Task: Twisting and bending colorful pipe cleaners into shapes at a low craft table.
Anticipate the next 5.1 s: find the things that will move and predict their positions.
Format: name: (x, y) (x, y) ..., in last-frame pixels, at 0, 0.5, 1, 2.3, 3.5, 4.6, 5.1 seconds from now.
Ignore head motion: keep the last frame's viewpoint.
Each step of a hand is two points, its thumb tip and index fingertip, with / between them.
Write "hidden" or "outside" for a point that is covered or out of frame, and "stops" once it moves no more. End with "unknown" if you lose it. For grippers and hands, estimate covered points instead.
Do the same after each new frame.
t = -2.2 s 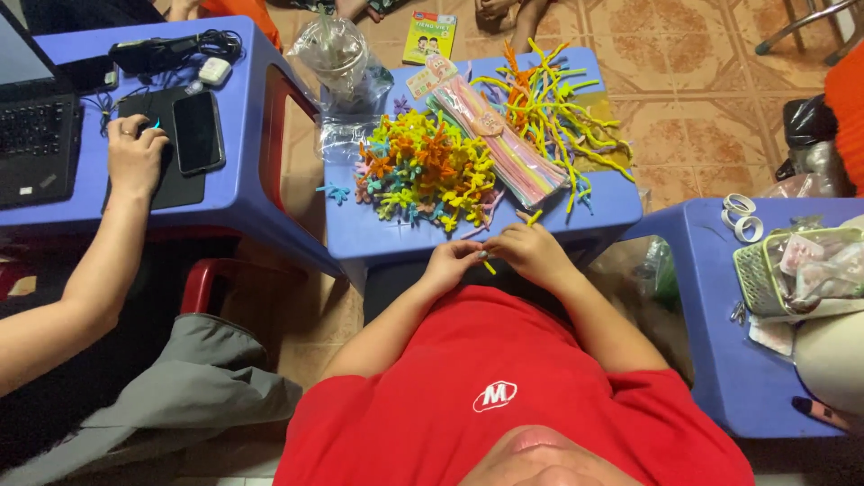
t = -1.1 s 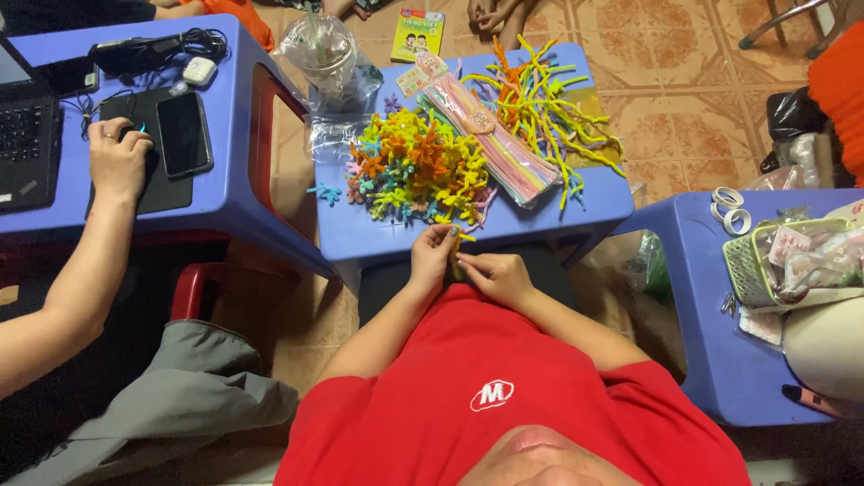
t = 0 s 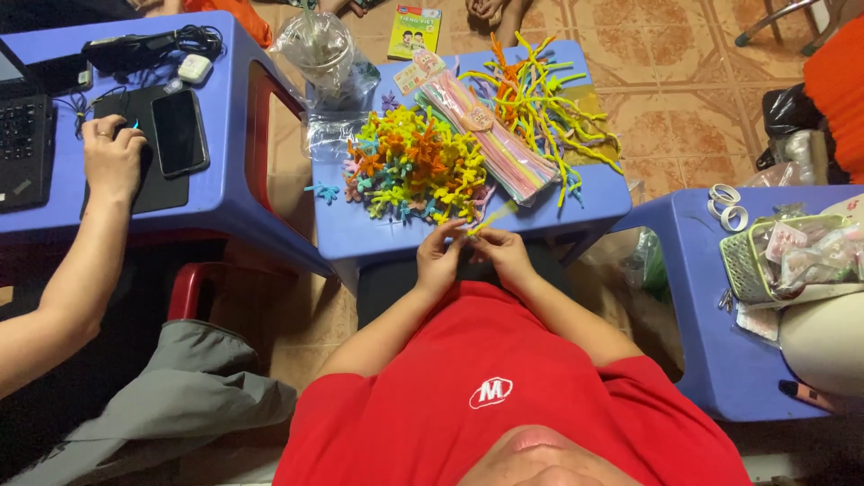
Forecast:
yellow pipe cleaner: (477, 228) (465, 238) (481, 231) (463, 234) (469, 250) (461, 184) (462, 209)
left hand: (467, 235)/(462, 213) (465, 241)/(467, 232) (476, 249)/(476, 239) (458, 231)/(457, 229) (467, 232)/(466, 228) (455, 190)/(455, 182) (461, 215)/(460, 209)
right hand: (469, 238)/(469, 236) (472, 249)/(472, 229) (474, 237)/(478, 235) (465, 245)/(467, 239) (471, 241)/(471, 239) (465, 178)/(466, 178) (467, 211)/(460, 197)

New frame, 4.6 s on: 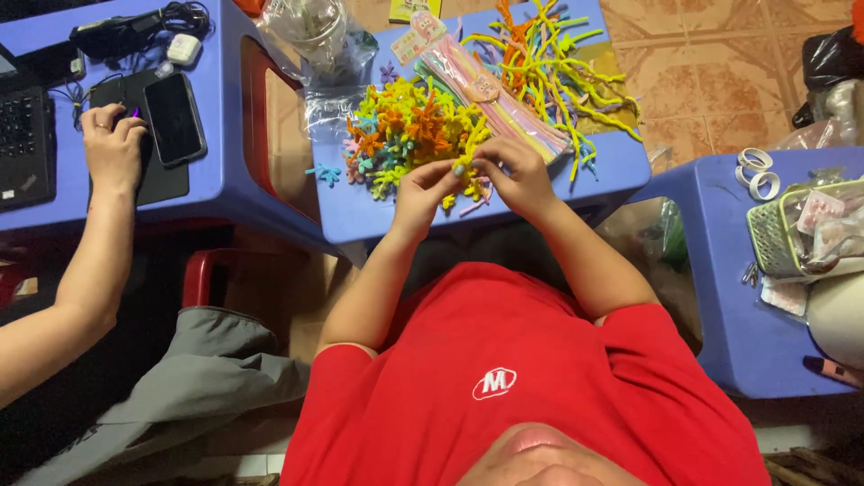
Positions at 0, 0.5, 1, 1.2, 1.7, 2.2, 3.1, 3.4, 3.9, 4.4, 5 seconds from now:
yellow pipe cleaner: (466, 162) (468, 188) (472, 197) (472, 202) (466, 194) (465, 193) (467, 194) (469, 193) (463, 184) (469, 188) (457, 170)
left hand: (460, 168)/(461, 159) (468, 194)/(466, 186) (468, 200)/(469, 192) (469, 204)/(470, 198) (458, 196)/(461, 196) (462, 197)/(463, 190) (469, 200)/(464, 192) (467, 206)/(466, 193) (456, 188)/(452, 180) (467, 195)/(462, 186) (448, 169)/(448, 163)
right hand: (470, 156)/(471, 156) (472, 191)/(464, 177) (476, 201)/(472, 198) (477, 205)/(473, 204) (469, 202)/(469, 201) (465, 204)/(468, 185) (472, 195)/(474, 194) (474, 195)/(480, 197) (476, 189)/(473, 176) (472, 193)/(473, 187) (470, 169)/(469, 159)

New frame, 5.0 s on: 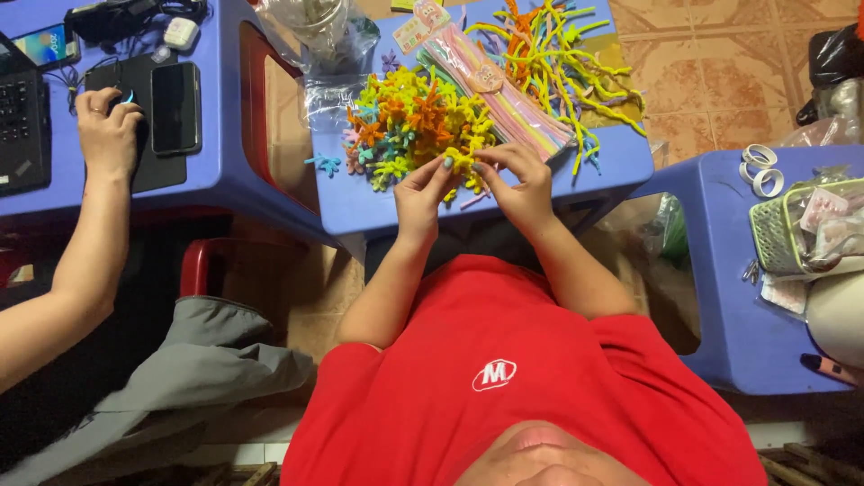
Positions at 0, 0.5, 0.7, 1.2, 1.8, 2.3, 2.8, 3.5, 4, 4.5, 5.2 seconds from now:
yellow pipe cleaner: (460, 162) (464, 183) (471, 189) (463, 174) (459, 174) (467, 179) (470, 184) (468, 181) (465, 191) (453, 111) hidden
left hand: (451, 161)/(451, 154) (463, 186)/(462, 180) (466, 189)/(468, 184) (461, 183)/(456, 175) (461, 186)/(459, 179) (462, 192)/(459, 179) (466, 194)/(467, 187) (464, 183)/(463, 175) (465, 189)/(463, 179) (473, 194)/(481, 183) (478, 200)/(488, 194)
right hand: (474, 162)/(474, 151) (469, 188)/(466, 184) (473, 187)/(472, 185) (469, 185)/(473, 169) (466, 187)/(467, 174) (466, 187)/(471, 168) (466, 188)/(468, 182) (474, 176)/(471, 174) (468, 178)/(464, 180) (453, 102)/(446, 87) (534, 59)/(531, 50)

